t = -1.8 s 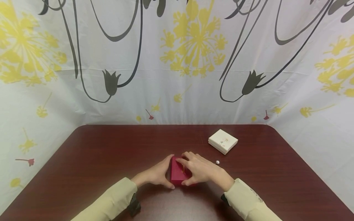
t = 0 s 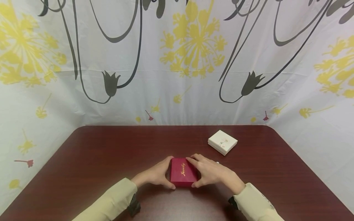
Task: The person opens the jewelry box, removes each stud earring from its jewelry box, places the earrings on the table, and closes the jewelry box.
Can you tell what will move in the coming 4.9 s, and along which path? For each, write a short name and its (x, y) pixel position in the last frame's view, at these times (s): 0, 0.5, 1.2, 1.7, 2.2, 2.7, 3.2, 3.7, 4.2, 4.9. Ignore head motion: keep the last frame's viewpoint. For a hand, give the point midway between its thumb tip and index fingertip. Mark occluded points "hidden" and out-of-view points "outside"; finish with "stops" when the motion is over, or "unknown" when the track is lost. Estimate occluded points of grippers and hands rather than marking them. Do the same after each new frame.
red jewelry box with gold lettering: (184, 172) (184, 172) (184, 172) (184, 172) (184, 173) (183, 172) (183, 172) (184, 172) (184, 172) (177, 166)
left hand: (178, 174) (179, 174) (179, 174) (179, 174) (178, 174) (179, 175) (179, 175) (179, 175) (179, 174) (173, 167)
right hand: (192, 172) (193, 172) (193, 172) (193, 172) (192, 173) (185, 172) (185, 173) (189, 173) (193, 173) (186, 165)

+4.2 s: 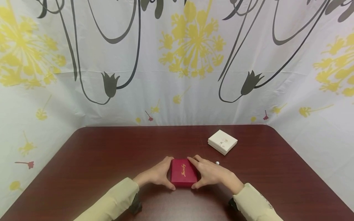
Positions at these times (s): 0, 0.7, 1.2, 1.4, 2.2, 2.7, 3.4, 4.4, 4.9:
red jewelry box with gold lettering: (184, 173) (177, 166) (171, 157) (168, 154) (164, 145) stops
left hand: (179, 174) (173, 167) (167, 158) (165, 155) (162, 148) (160, 146) (159, 144) (172, 136) (187, 139)
right hand: (193, 173) (186, 165) (180, 156) (178, 152) (175, 144) (174, 143) (174, 142) (198, 144) (214, 142)

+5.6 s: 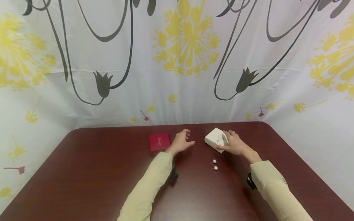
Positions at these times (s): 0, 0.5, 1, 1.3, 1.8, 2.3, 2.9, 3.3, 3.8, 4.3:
white box lid with flower print: (218, 138) (218, 138) (218, 138) (215, 138) (207, 140) (199, 145) (193, 151) (190, 157) (186, 162) (184, 167)
white jewelry box base with black insert: (217, 144) (217, 144) (217, 144) (213, 144) (206, 146) (199, 150) (192, 157) (189, 162) (186, 168) (183, 172)
left hand: (195, 137) (206, 138) (212, 141) (211, 143) (205, 144) (197, 147) (191, 152) (188, 157) (183, 162) (179, 167)
right hand: (224, 139) (225, 141) (224, 142) (221, 142) (214, 144) (206, 147) (200, 154) (196, 158) (193, 164) (190, 168)

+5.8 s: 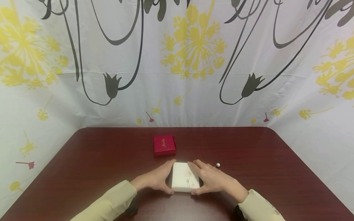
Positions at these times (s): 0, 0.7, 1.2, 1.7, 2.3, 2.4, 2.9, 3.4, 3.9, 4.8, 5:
right hand: (193, 178) (187, 178) (185, 178) (185, 178) (184, 177) (183, 176) (182, 176) (183, 176) (185, 176) (195, 176) (195, 176)

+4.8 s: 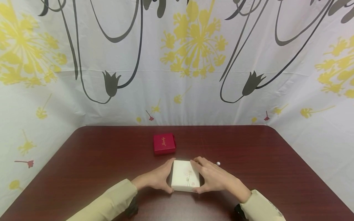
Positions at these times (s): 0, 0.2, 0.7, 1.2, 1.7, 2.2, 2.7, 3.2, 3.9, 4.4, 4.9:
white box lid with flower print: (185, 174) (185, 174) (185, 174) (186, 173) (186, 173) (186, 173) (189, 169) (192, 161) (196, 151) (196, 152) (193, 151)
right hand: (195, 175) (195, 175) (196, 175) (196, 174) (196, 173) (196, 173) (199, 169) (202, 162) (205, 152) stops

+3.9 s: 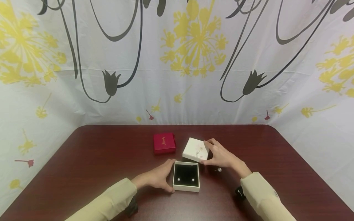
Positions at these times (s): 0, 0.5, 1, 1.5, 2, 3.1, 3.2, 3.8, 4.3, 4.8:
right hand: (205, 152) (205, 153) (203, 152) (203, 153) (202, 152) (200, 151) (199, 152) (195, 164) (194, 171) (193, 176)

